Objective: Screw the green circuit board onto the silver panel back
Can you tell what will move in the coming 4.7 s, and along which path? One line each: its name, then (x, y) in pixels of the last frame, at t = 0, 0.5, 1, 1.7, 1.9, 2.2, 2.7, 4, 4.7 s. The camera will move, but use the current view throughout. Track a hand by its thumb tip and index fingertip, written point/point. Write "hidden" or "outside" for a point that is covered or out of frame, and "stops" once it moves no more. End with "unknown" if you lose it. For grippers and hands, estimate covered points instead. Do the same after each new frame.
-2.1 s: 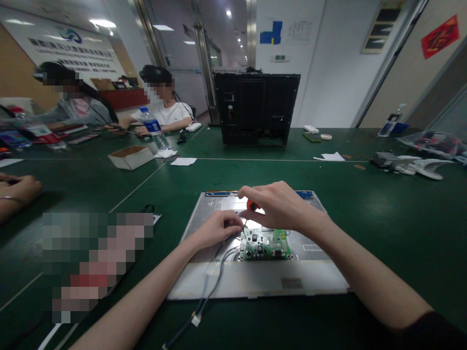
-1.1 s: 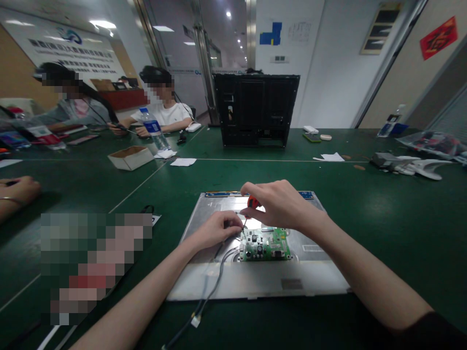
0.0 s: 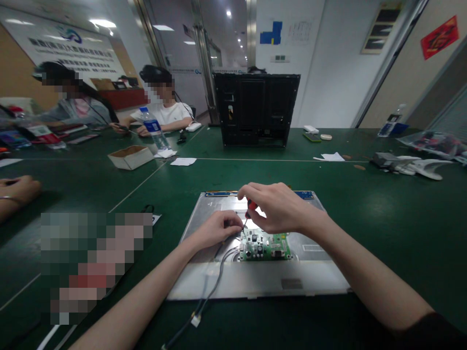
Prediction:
right hand: (252, 210)/(242, 202) (250, 213)/(242, 203) (248, 213)/(245, 205) (251, 213)/(245, 203) (249, 208)/(244, 200) (245, 211)/(246, 200) stops

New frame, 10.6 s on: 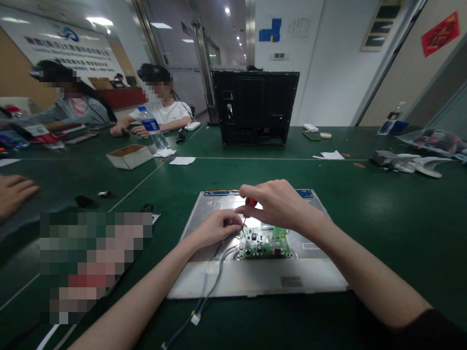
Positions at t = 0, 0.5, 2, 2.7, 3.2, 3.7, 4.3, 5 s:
right hand: (240, 208)/(246, 202) (241, 208)/(248, 203) (241, 210)/(244, 200) (247, 208)/(245, 200) stops

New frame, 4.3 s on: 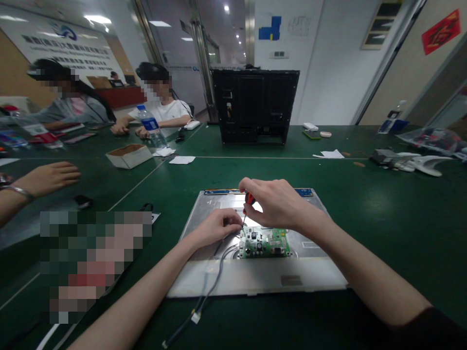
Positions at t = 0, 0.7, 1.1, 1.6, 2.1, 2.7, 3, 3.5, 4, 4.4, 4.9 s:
right hand: (250, 205)/(244, 196) (247, 204)/(243, 195) (242, 208)/(245, 199) (243, 207)/(241, 197) (240, 210)/(239, 197) (240, 208)/(241, 198) (246, 207)/(241, 196) (246, 205)/(239, 194) (243, 209)/(237, 195) stops

